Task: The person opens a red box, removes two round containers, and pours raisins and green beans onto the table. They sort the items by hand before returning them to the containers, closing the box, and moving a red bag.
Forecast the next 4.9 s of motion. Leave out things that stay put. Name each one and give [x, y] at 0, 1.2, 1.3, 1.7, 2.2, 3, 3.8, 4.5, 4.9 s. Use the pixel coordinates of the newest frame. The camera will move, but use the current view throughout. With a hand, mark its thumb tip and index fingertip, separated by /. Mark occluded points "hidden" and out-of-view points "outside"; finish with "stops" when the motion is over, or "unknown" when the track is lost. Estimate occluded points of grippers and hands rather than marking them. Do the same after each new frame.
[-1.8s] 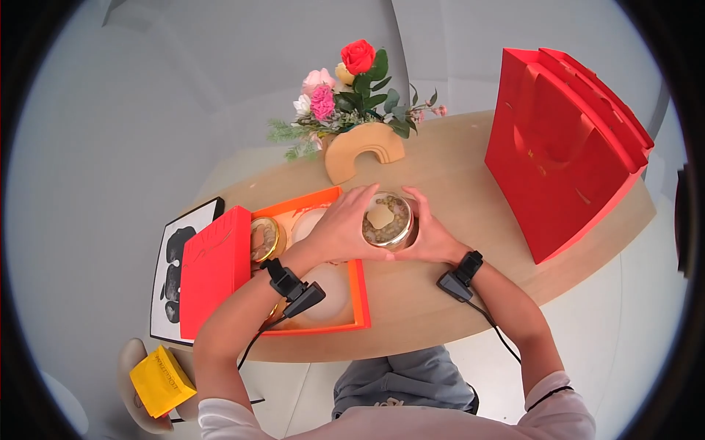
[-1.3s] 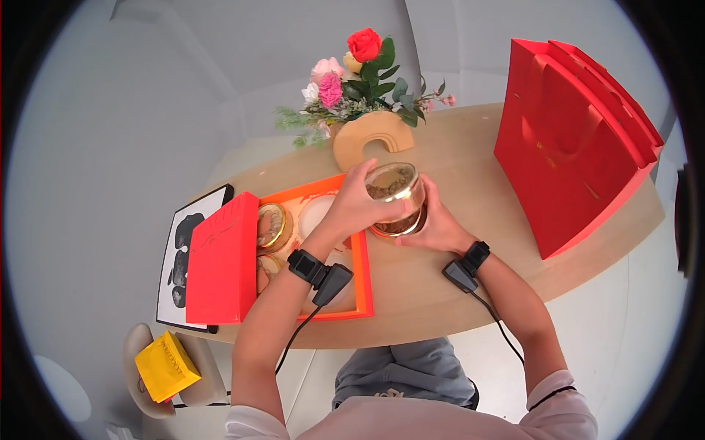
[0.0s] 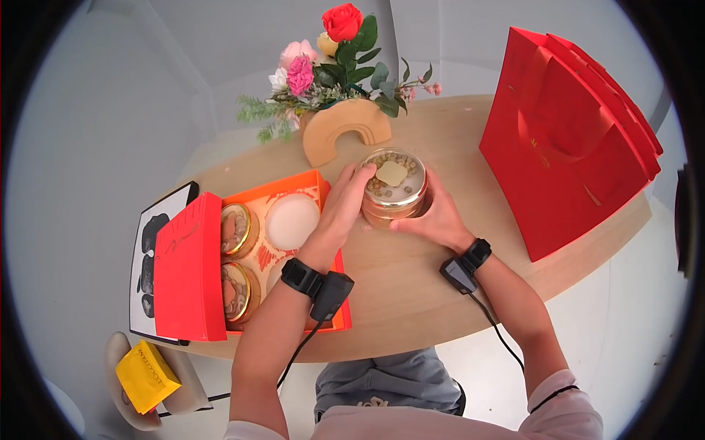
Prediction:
round container of green beans: [393, 181] [391, 185] [390, 186] [391, 181] [391, 182] [390, 184] [389, 183] [387, 180] [276, 203]
round container of raisins: [392, 216] [392, 217] [391, 218] [391, 215] [391, 216] [391, 218] [392, 217] [408, 209] [393, 199]
left hand: [369, 164]/[374, 170] [372, 173]/[373, 173] [372, 173]/[374, 173] [372, 173]/[367, 159] [370, 172]/[366, 160] [371, 175]/[372, 168] [387, 187]/[366, 170] [388, 225]/[361, 144] [288, 235]/[254, 168]

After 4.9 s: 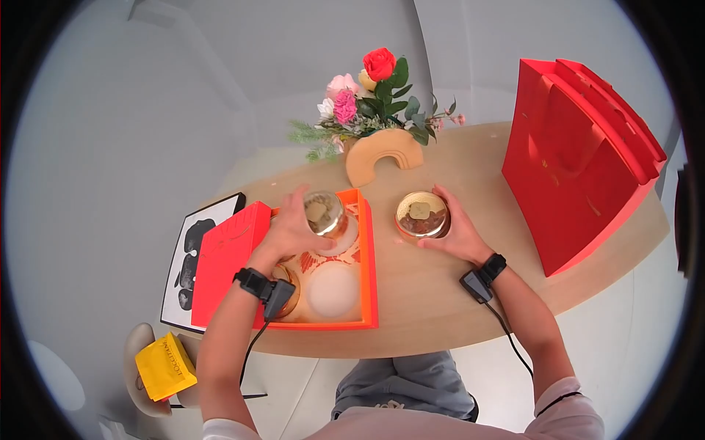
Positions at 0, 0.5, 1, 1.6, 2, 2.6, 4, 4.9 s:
round container of green beans: [323, 213] [338, 224] [339, 224] [329, 229] stops
round container of raisins: [422, 216] [421, 215] [400, 219] [242, 273] [243, 319] [243, 315] [245, 341] [245, 341]
red box lid: [228, 261] [228, 261] [228, 261] [228, 261] [228, 261] [228, 261] [259, 263] [267, 261]
left hand: [331, 242]/[304, 184] [346, 259]/[326, 199] [355, 249]/[329, 202] [323, 219]/[318, 199] [260, 241]/[269, 228] [316, 336]/[319, 333] [223, 316]/[215, 316] [209, 315]/[220, 308]
right hand: [420, 245]/[437, 186] [422, 243]/[437, 187] [418, 244]/[433, 186] [359, 262]/[375, 199] [328, 319]/[329, 274] [325, 304]/[330, 279] [360, 277]/[366, 242] [307, 265]/[326, 256]

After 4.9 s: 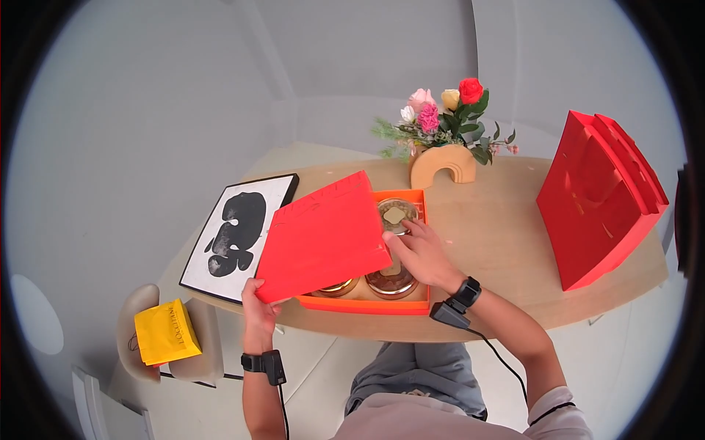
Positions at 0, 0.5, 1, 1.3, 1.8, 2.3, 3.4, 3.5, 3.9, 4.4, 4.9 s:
red box lid: [325, 238] [347, 236] [363, 244] [365, 249] [367, 249] [367, 252] [365, 248] [359, 244] [348, 230] [340, 230] [340, 230]
left hand: [259, 277]/[269, 273] [273, 273]/[283, 267] [289, 283]/[300, 275] [291, 284]/[299, 274] [294, 285]/[307, 284] [296, 284]/[310, 288] [286, 274]/[298, 268] [282, 268]/[294, 261] [271, 257]/[282, 246] [291, 279]/[285, 270] [458, 233]/[465, 236]
right hand: [386, 241]/[393, 240] [415, 239]/[409, 234] [436, 261]/[429, 248] [432, 275]/[435, 254] [431, 271]/[437, 252] [429, 240]/[426, 233] [421, 229]/[418, 218] [416, 225]/[415, 214] [399, 209]/[401, 201] [421, 223]/[413, 218] [494, 214]/[487, 213]

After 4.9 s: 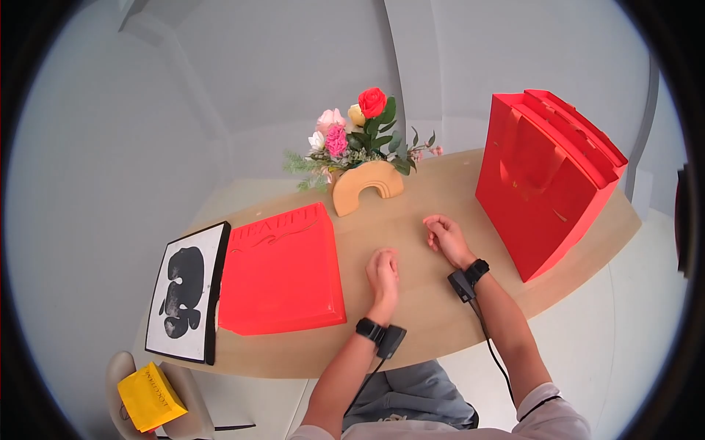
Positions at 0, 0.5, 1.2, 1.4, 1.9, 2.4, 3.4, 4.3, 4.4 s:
red rose: [371, 102] [371, 102] [373, 103] [373, 103] [376, 102] [363, 102] [374, 96] [381, 93] [382, 93]
left hand: [391, 254]/[399, 255] [389, 237]/[391, 234] [377, 234]/[370, 225] [366, 237]/[360, 228] [362, 237]/[361, 231] [364, 238]/[363, 232] stops
right hand: [428, 223]/[421, 224] [393, 198]/[411, 177] [377, 192]/[386, 172] [377, 192]/[385, 172] [390, 197]/[399, 180] [371, 140]/[379, 140] [371, 138]/[375, 137] stops

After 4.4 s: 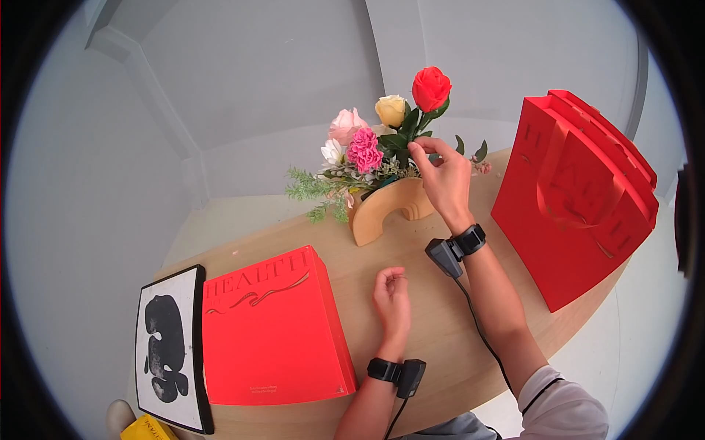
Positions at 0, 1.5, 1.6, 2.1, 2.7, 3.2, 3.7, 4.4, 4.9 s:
arched wooden vase with flowers: [389, 196] [389, 196] [389, 196] [389, 196] [389, 196] [396, 192] [403, 201] stops
red rose: [431, 89] [426, 82] [428, 85] [422, 98] [410, 102] [410, 98] [439, 92] [445, 88] [437, 84]
left hand: [400, 276]/[400, 270] [403, 275]/[403, 268] [403, 275]/[403, 268] [404, 275]/[404, 268] [388, 268]/[366, 253] [387, 249]/[355, 235] [393, 266]/[373, 249] [388, 252]/[361, 243] [386, 252]/[371, 237]
right hand: [415, 146]/[416, 144] [410, 147]/[415, 150] [411, 148]/[416, 151] [417, 154]/[421, 158] [438, 215]/[437, 216] [430, 228]/[438, 197] [414, 232]/[430, 207] [393, 254]/[415, 218] [399, 254]/[407, 219]

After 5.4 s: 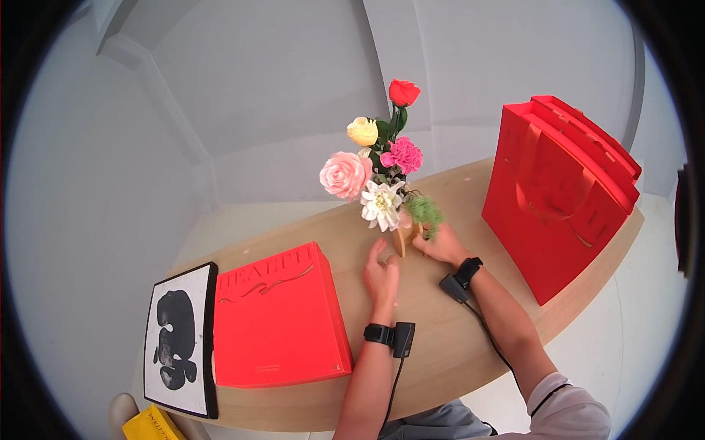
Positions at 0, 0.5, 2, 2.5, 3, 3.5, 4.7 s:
red rose: [403, 92] [382, 96] [357, 102] [346, 103] stops
left hand: [389, 257]/[378, 238] [390, 259]/[383, 241] [389, 259]/[381, 244] [389, 260]/[377, 246] [389, 256]/[355, 240] [389, 257]/[352, 242] [392, 264]/[356, 249]
right hand: [414, 240]/[415, 228] [422, 234]/[415, 227] [420, 238]/[426, 207] [426, 223]/[442, 206] [426, 221]/[433, 223] [432, 219]/[431, 217] [450, 253]/[451, 243]

